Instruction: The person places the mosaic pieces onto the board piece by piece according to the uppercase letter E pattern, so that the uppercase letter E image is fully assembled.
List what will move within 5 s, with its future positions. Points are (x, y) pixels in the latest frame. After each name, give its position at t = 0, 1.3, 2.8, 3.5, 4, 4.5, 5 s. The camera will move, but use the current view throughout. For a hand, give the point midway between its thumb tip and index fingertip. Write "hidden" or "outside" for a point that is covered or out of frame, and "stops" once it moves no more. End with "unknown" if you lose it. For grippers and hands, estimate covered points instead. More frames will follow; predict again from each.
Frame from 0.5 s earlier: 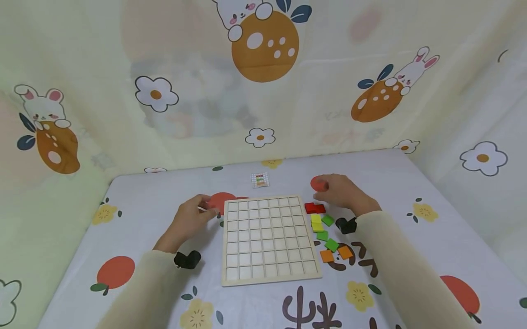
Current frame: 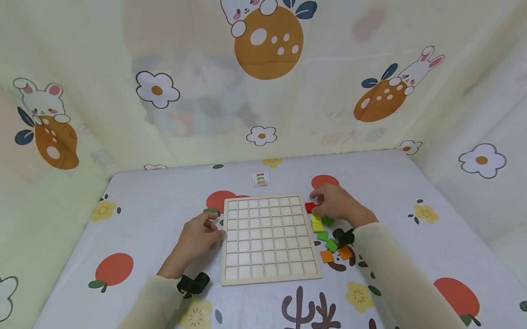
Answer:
red square tile: (310, 207) (310, 206) (274, 210) stops
left hand: (232, 223) (238, 235) stops
right hand: (318, 203) (315, 208) (283, 212) stops

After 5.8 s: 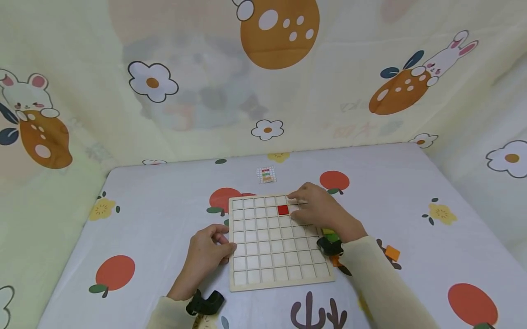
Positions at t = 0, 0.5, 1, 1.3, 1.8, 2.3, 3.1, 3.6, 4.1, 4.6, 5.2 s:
red square tile: hidden (328, 208) (328, 208) (328, 209) (329, 208) (327, 203) (325, 204) (325, 204) (313, 204) (290, 205) (275, 208)
right hand: (298, 205) (324, 201) (335, 206) (337, 208) (336, 207) (332, 201) (330, 204) (330, 205) (319, 205) (299, 206) (283, 207)

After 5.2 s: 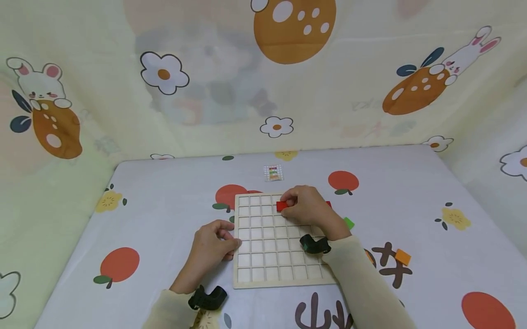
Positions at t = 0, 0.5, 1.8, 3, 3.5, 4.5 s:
red square tile: (329, 204) (329, 204) (329, 204) (329, 204) (326, 205) (313, 200)
right hand: (290, 206) (287, 208) (287, 209) (328, 197) (329, 205) (319, 201)

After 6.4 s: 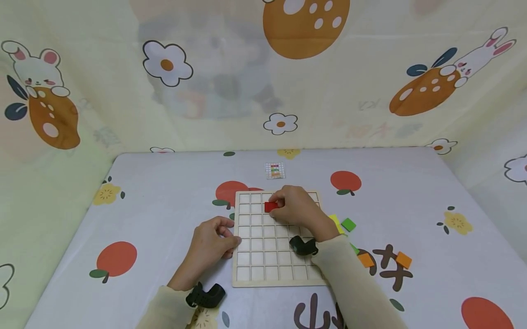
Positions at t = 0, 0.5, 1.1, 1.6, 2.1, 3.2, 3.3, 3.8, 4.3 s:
right hand: (278, 207) (277, 207) (277, 207) (277, 207) (279, 207) (336, 215) (338, 216) (340, 230) (339, 234)

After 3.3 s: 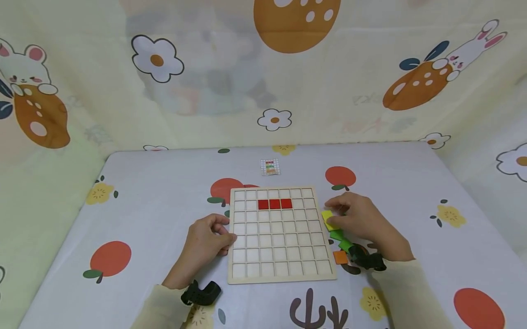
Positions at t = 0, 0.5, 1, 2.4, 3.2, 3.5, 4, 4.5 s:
yellow square tile: (331, 226) (331, 224) (330, 226) (293, 216) (268, 215) stops
right hand: (333, 211) (335, 224) (334, 228) (301, 219) (277, 218) (274, 218) stops

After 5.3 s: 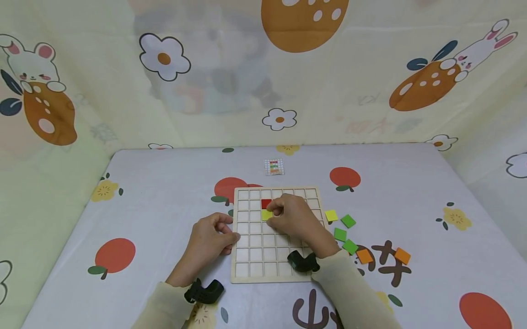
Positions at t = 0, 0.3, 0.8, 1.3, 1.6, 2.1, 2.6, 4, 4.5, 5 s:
green square tile: (348, 220) (348, 220) (348, 220) (348, 220) (348, 219) (347, 220) (343, 218) (322, 217) (289, 221) (272, 224)
right hand: (276, 216) (276, 216) (300, 215) (338, 214) (349, 215) (351, 220) (350, 215) (330, 218) (299, 223) (282, 226)

